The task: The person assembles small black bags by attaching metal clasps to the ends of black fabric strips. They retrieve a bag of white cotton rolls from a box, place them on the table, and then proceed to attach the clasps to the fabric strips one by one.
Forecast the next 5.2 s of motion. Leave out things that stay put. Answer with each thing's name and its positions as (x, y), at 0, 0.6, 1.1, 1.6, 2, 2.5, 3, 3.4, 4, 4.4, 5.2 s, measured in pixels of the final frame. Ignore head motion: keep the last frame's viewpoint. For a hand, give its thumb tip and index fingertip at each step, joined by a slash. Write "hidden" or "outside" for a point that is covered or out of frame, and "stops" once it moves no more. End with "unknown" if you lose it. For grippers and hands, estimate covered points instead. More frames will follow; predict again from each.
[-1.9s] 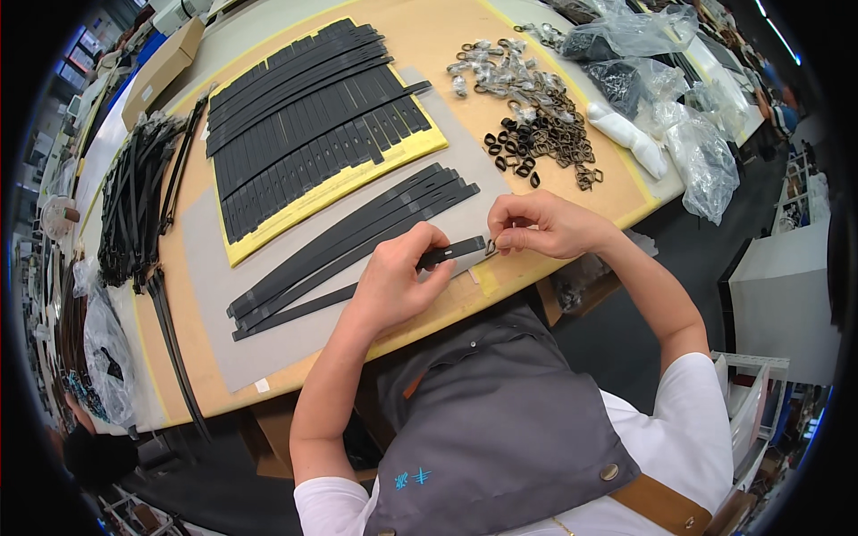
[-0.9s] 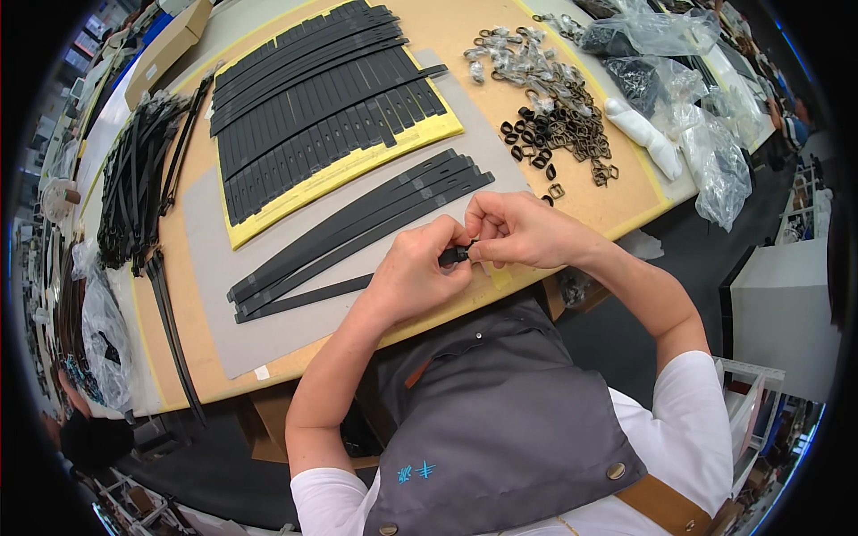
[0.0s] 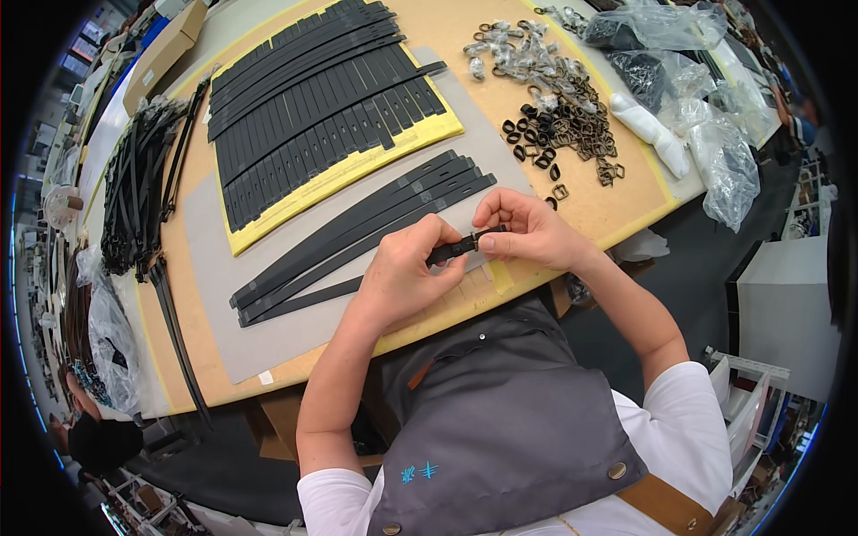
bronze metal buckle: (475, 243) (470, 242) (466, 248) (468, 232) (472, 226) (467, 236) (481, 234) (491, 227) (493, 229) (492, 231) (499, 233)
left hand: (462, 256)/(449, 244) (465, 258)/(456, 243) (470, 264)/(462, 247) (466, 249)/(461, 225) (462, 244)/(453, 224) (455, 253)/(452, 231) (461, 259)/(452, 241) (454, 259)/(443, 243) (455, 258)/(446, 244) (457, 260)/(445, 246) (462, 263)/(456, 247)
right hand: (484, 239)/(478, 223) (479, 241)/(481, 231) (478, 248)/(468, 241) (478, 230)/(470, 221) (515, 200)/(493, 200) (466, 249)/(457, 238) (462, 246)/(466, 250) (465, 244)/(471, 248) stops

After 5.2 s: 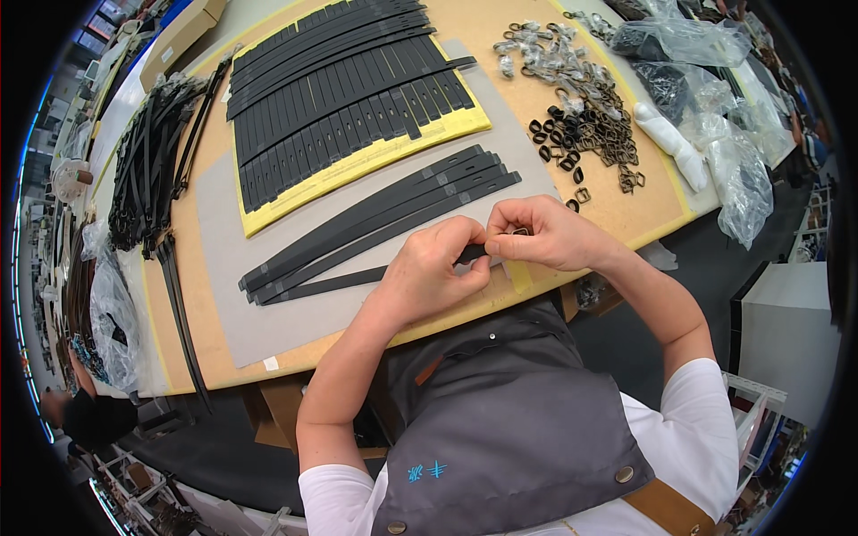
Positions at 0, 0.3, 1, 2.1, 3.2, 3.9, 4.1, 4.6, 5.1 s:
black strap: (386, 233) (386, 233) (386, 233) (374, 230) (376, 247) (385, 255) stops
small black keeper loop: hidden hidden hidden (538, 155) (508, 197) (469, 213) (467, 215) (466, 215) (472, 219)
left hand: (483, 259)/(478, 243) (492, 266)/(487, 247) (486, 280)/(483, 256) (469, 209)/(461, 197) (477, 222)/(475, 200) (489, 227)/(476, 201) (485, 226)/(473, 206) (475, 225)/(461, 214) (480, 230)/(467, 216)
right hand: (489, 247)/(497, 250) (488, 253)/(489, 262) (491, 270)/(513, 276) (540, 156)/(550, 159) (503, 205)/(492, 194) (594, 180)/(596, 174) (581, 201)/(580, 189) (608, 205)/(605, 197) (593, 213)/(595, 209)

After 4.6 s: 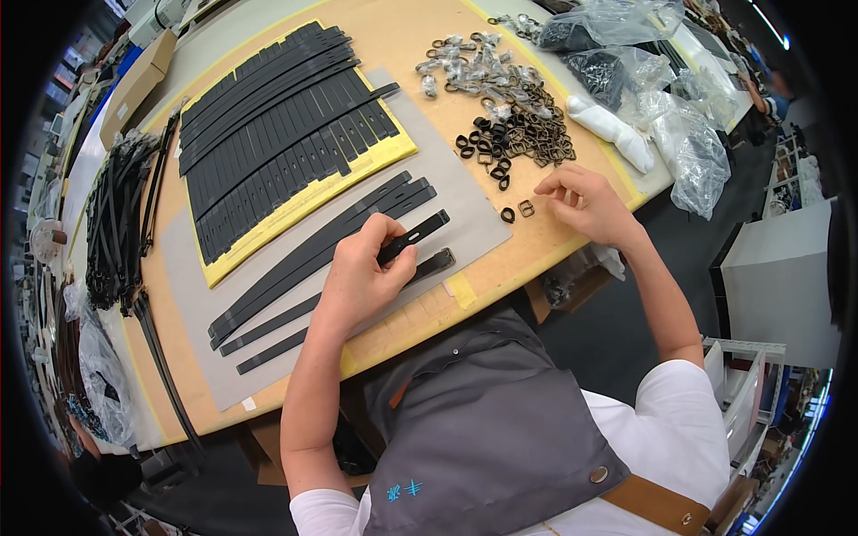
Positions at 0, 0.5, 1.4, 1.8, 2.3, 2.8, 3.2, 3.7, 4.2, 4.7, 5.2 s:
bronze metal buckle: (526, 208) (526, 212) (441, 258) (435, 256) (427, 240) (425, 243) (434, 239) (448, 227) (448, 229) (449, 229) hidden
small black keeper loop: (401, 241) (407, 244) (410, 265) (411, 265) hidden hidden hidden hidden hidden hidden hidden
left hand: (410, 249)/(396, 240) (416, 254)/(401, 242) (423, 274)/(416, 257) (429, 272)/(419, 254) (425, 260)/(411, 244) (420, 261)/(407, 244) (421, 265)/(415, 236) (418, 262)/(404, 245) (415, 261)/(405, 247) (415, 262)/(404, 248) (403, 272)/(410, 234)
right hand: (547, 206)/(543, 198) (533, 217)/(535, 211) (451, 260)/(451, 253) (437, 258)/(436, 247) (427, 233)/(428, 231) (443, 231)/(425, 226) (417, 261)/(423, 258) (423, 245)/(432, 253) (422, 246)/(435, 254) (421, 248)/(434, 255) (422, 257)/(422, 259)

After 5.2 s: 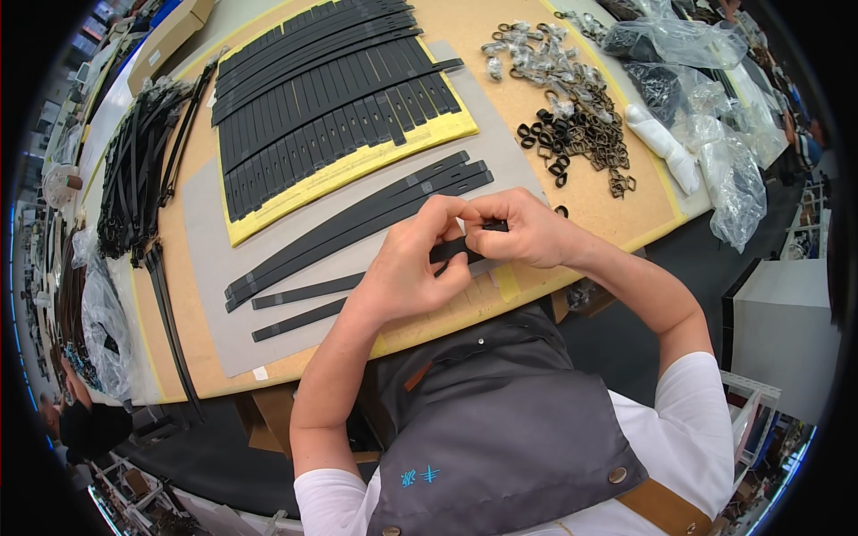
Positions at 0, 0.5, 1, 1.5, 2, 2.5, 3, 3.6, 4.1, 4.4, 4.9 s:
black strap: hidden hidden (357, 230) (358, 236) (367, 231) (366, 258) (365, 245) (358, 258) (355, 264) (359, 264) (368, 271)
small black keeper loop: hidden hidden hidden hidden hidden hidden hidden (546, 165) (492, 202) (492, 209) (461, 226)
left hand: (452, 257)/(466, 218) (450, 257)/(462, 219) (438, 253)/(434, 242) (387, 234)/(388, 219) (369, 239)/(370, 222) (376, 258)/(365, 249) (454, 218)/(452, 206) (462, 221)/(454, 197) (462, 227)/(455, 204) (462, 234)/(458, 211) (473, 241)/(463, 219)
right hand: (475, 244)/(473, 245) (471, 249)/(485, 257) (468, 215)/(485, 213) (483, 196)/(491, 185) (481, 212)/(493, 199) (483, 223)/(496, 206) (517, 181)/(526, 176) (553, 174)/(558, 169) (503, 207)/(491, 189) (504, 205)/(492, 197) (469, 224)/(463, 198)

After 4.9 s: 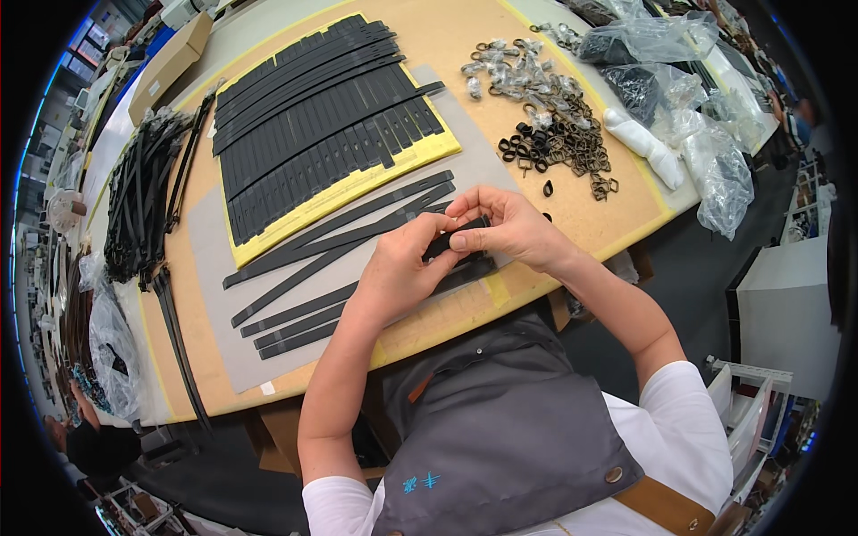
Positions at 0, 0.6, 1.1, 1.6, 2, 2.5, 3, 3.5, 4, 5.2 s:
bronze metal buckle: hidden (526, 170) (523, 177) (526, 177) (506, 201) (492, 227) (467, 244) (463, 242) (456, 229) (475, 227)
small black keeper loop: (449, 239) (438, 239) (435, 238) (436, 237) (429, 241) (434, 246) (437, 254) hidden hidden hidden
right hand: (456, 236)/(450, 213) (530, 168)/(528, 163) (538, 178)/(527, 171) (535, 185)/(530, 175) (509, 199)/(507, 198) (496, 219)/(491, 222) (468, 245)/(464, 235) (462, 251)/(464, 233) (477, 200)/(469, 206) (459, 242)/(464, 249)

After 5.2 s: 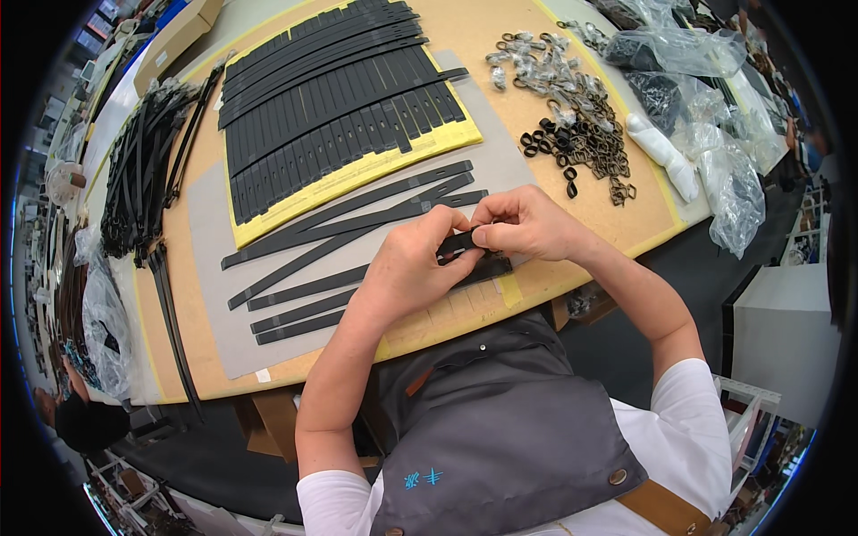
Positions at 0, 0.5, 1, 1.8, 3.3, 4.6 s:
left hand: (474, 256)/(461, 229) (467, 253)/(458, 236) (465, 252)/(456, 236) (468, 252)/(460, 231) (460, 260)/(468, 237) (430, 259)/(428, 246)
right hand: (476, 237)/(479, 244) (480, 235)/(482, 242) (480, 235)/(481, 243) (478, 236)/(484, 240) (476, 250)/(497, 246) (463, 253)/(484, 257)

